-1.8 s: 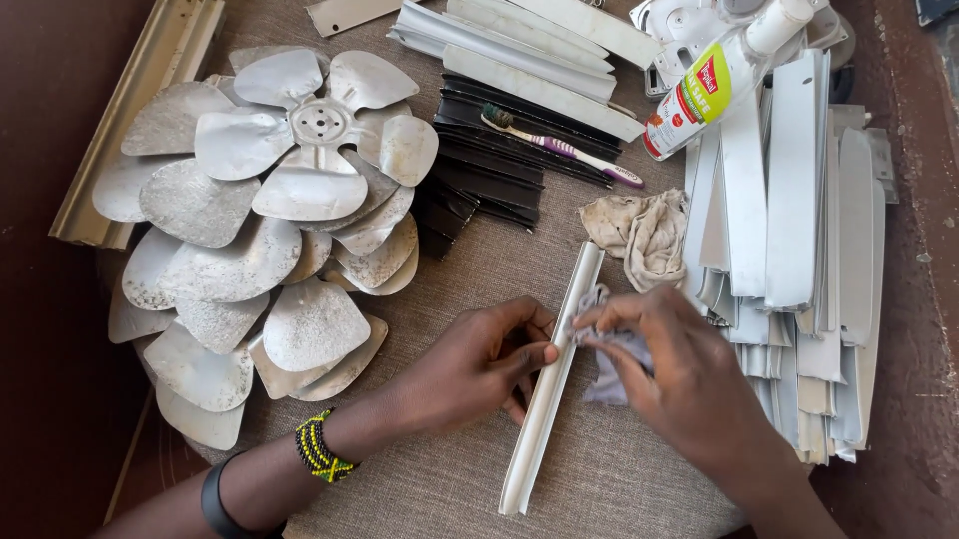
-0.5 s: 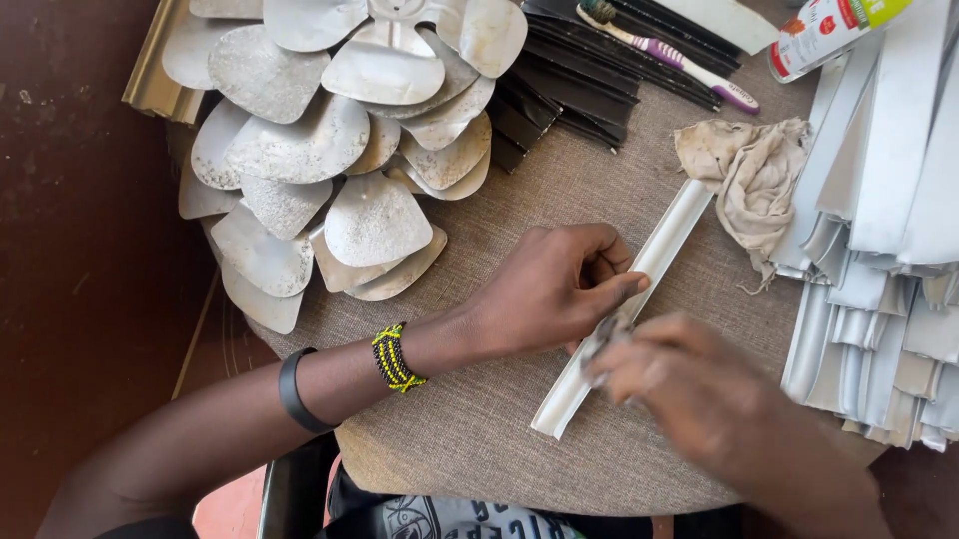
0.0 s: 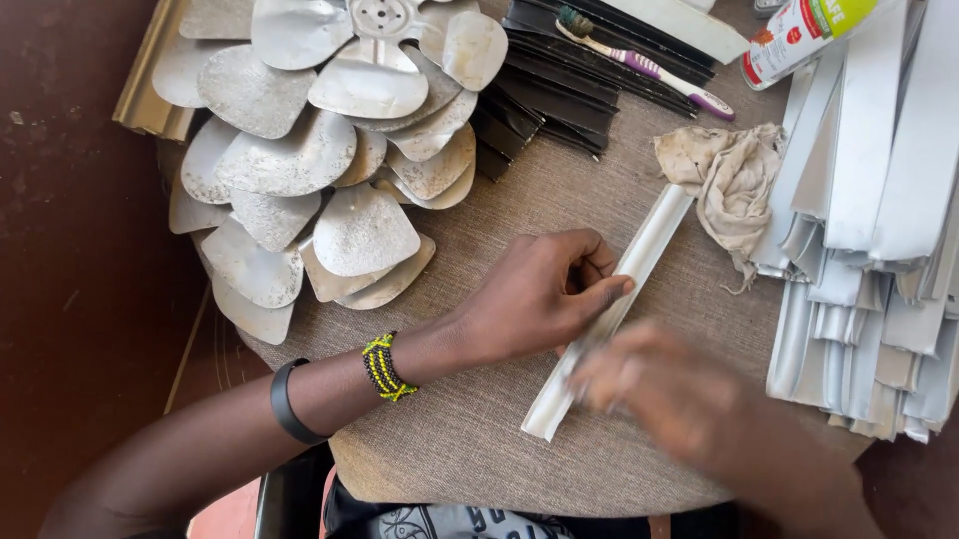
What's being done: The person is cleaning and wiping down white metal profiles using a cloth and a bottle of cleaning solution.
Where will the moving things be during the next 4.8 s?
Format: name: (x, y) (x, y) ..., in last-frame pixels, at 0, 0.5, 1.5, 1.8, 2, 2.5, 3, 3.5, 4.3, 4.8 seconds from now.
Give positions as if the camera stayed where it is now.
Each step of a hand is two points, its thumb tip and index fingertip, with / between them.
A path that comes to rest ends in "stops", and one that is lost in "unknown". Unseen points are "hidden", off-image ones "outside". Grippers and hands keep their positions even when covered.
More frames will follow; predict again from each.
white grooved metal profile: (610, 310) (611, 309) (593, 292) (593, 286) (587, 283) (570, 277) (580, 286) (588, 291) (595, 252) (601, 263)
grey-purple wiping cloth: (593, 367) (600, 376) (615, 381) (579, 383) (648, 301) (573, 384) (588, 387) (654, 307) (641, 286) (648, 322)
left hand: (630, 288)/(609, 290) (632, 289)/(614, 288) (620, 231)/(607, 275) (607, 213)/(603, 267) (595, 212)/(631, 262) (572, 201)/(610, 246) (589, 211)/(619, 265) (612, 190)/(628, 252) (606, 160)/(625, 164) (621, 179)/(646, 226)
right hand: (592, 398)/(589, 403) (559, 457)/(560, 465) (587, 371)/(592, 361) (563, 388)/(551, 373) (607, 297)/(627, 268) (522, 404)/(516, 383) (550, 375)/(544, 365) (653, 243)/(652, 221) (627, 238)/(644, 218) (607, 295)/(606, 262)

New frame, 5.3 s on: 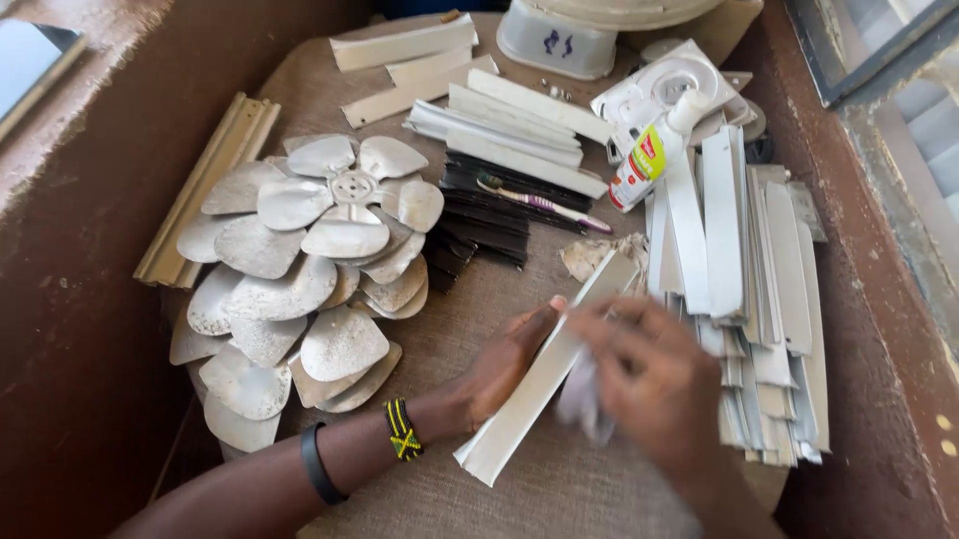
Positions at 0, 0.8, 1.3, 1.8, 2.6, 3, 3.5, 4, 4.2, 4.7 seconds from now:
white grooved metal profile: (545, 368) (553, 380) (557, 377) (563, 397) (564, 390) (561, 391) (607, 376) (567, 360) (565, 364) (562, 366)
grey-purple wiping cloth: (589, 392) (645, 353) (672, 373) (654, 366) (710, 319) (655, 349) (606, 426) (584, 425) (650, 405) (610, 381)
left hand: (559, 299)/(586, 347) (572, 312)/(583, 358) (567, 311)/(589, 355) (587, 334)/(613, 385) (576, 328)/(583, 382) (583, 332)/(591, 380) (593, 345)/(604, 317) (572, 337)/(596, 360) (548, 319)/(589, 373) (558, 311)/(601, 358)
right hand: (592, 338)/(575, 317) (644, 284)/(648, 255) (674, 380)/(660, 371) (662, 299)/(675, 282) (728, 294)/(748, 285) (657, 315)/(666, 301) (607, 377)/(613, 348) (588, 398)/(593, 335) (675, 365)/(701, 330) (585, 347)/(594, 326)

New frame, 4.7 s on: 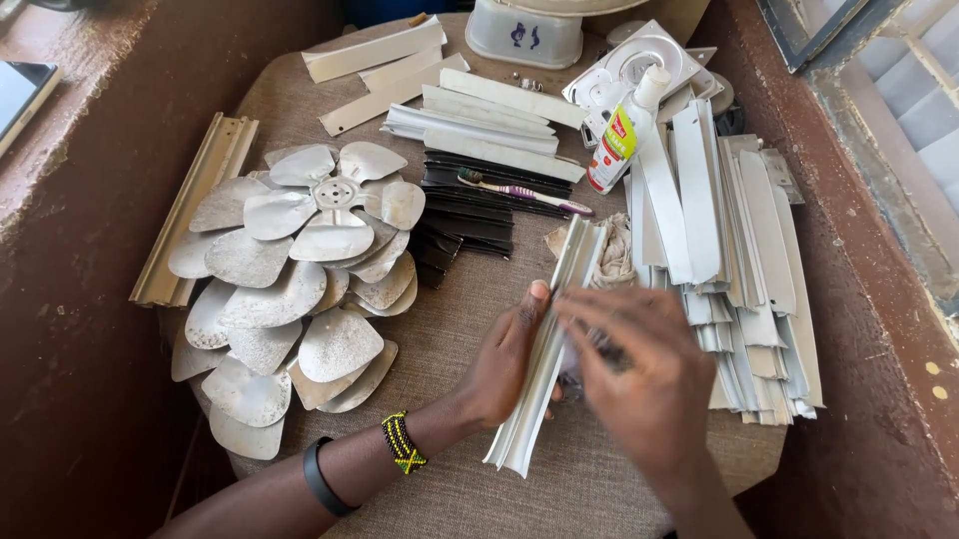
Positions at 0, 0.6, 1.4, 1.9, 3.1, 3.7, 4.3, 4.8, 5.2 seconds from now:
white grooved metal profile: (547, 344) (556, 354) (541, 348) (535, 348) (532, 326) (529, 324) (537, 334) (529, 334) (535, 353)
grey-purple wiping cloth: (592, 352) (603, 348) (585, 357) (579, 348) (539, 469) (580, 478) (575, 364) (569, 428) (586, 305)
left hand: (538, 291)/(586, 333) (561, 303)/(587, 342) (540, 289)/(568, 338) (535, 287)/(574, 325) (510, 279)/(568, 300) (501, 275)/(563, 304) (522, 281)/(578, 305) (500, 282)/(554, 318) (527, 283)/(567, 342)
right hand: (566, 323)/(572, 301) (587, 304)/(594, 287) (561, 335)/(570, 316) (562, 321)/(562, 295) (513, 476)/(507, 440) (536, 446)/(531, 423) (547, 320)/(553, 291) (527, 436)/(521, 410) (573, 254)/(581, 239)

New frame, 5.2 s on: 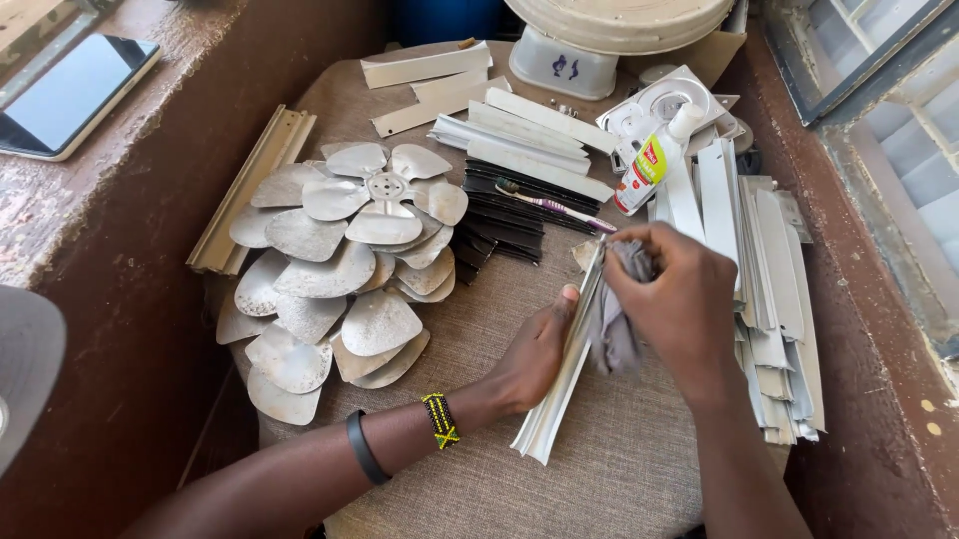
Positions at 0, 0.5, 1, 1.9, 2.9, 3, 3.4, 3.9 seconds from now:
white grooved metal profile: (563, 350) (567, 368) (540, 341) (567, 339) (766, 235) stops
grey-purple wiping cloth: (619, 307) (639, 314) (592, 339) (610, 489) (812, 358) (828, 359) (729, 404) (614, 455)
left hand: (568, 280)/(598, 340) (587, 303)/(602, 345) (566, 303)/(584, 326) (573, 280)/(596, 330) (616, 344)/(647, 357) (613, 343)/(646, 359) (602, 344)/(630, 349) (403, 82)/(420, 94)
right hand: (610, 259)/(619, 246) (628, 290)/(627, 275) (576, 327)/(579, 303) (565, 434)/(547, 428) (789, 276)/(806, 273) (813, 282)/(803, 280) (754, 469)/(696, 452) (597, 426)/(573, 422)

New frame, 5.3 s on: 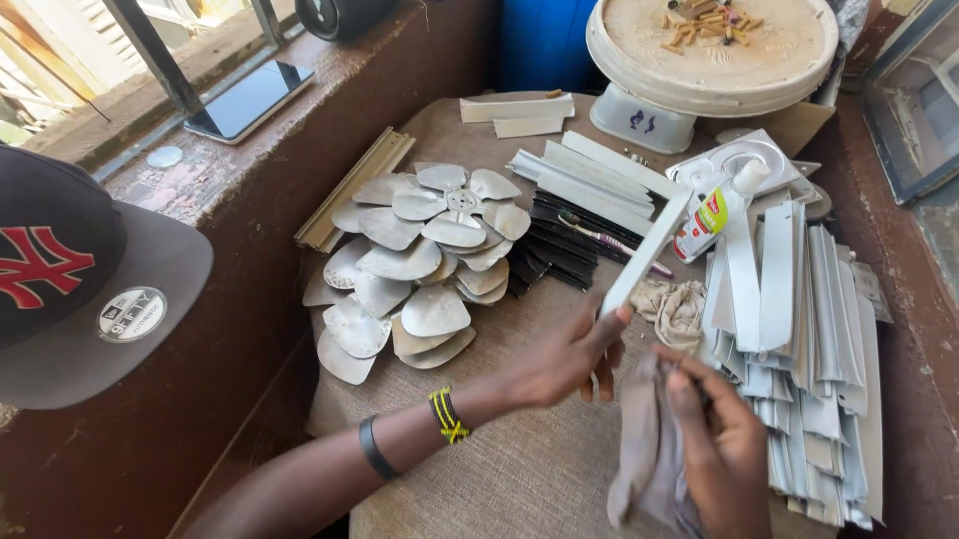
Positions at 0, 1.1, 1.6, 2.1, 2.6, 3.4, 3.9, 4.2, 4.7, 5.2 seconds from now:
grey-purple wiping cloth: (650, 446) (627, 417) (641, 375) (627, 334) (598, 363) (619, 367) (566, 415) (545, 429) (587, 400) (574, 399)
white metal profile with a hole: (637, 269) (568, 368) stops
left hand: (628, 310)/(626, 324) (585, 291)/(593, 290) (592, 287)/(601, 293) (589, 281)/(625, 294) (598, 296)/(595, 331) (604, 288)/(641, 309) (587, 286)/(624, 312) (588, 286)/(600, 280) (586, 288)/(597, 291) (582, 290)/(600, 315)
right hand: (672, 382)/(659, 350) (635, 372)/(624, 339) (653, 337)/(645, 303) (613, 320)/(639, 260) (582, 381)/(624, 297) (579, 354)/(616, 283) (562, 319)/(628, 268) (524, 398)/(599, 333) (519, 421)/(589, 350) (503, 419)/(585, 354)

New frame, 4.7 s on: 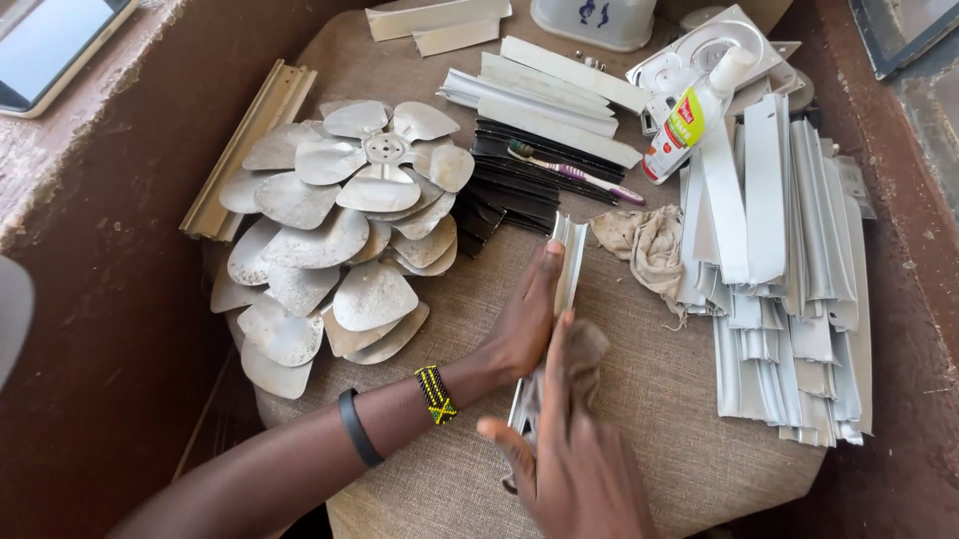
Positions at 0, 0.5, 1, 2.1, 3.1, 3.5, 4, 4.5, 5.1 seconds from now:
grey-purple wiping cloth: (566, 382) (552, 387) (536, 392) (564, 393) (562, 413) (566, 396) (570, 382) (576, 374) (584, 376)
left hand: (550, 246)/(564, 238) (546, 246)/(571, 269) (547, 245)/(572, 245) (551, 249)/(572, 252) (553, 245)/(565, 281) (553, 246)/(564, 280) (555, 245)/(562, 281) (556, 248)/(564, 282) (560, 245)/(582, 266)
right hand: (490, 421)/(562, 318) (470, 425)/(558, 328) (481, 421)/(562, 335) (500, 437)/(581, 343) (467, 484)/(555, 388) (458, 449)/(548, 361) (461, 420)/(551, 335) (486, 379)/(568, 304) (496, 412)/(575, 326)

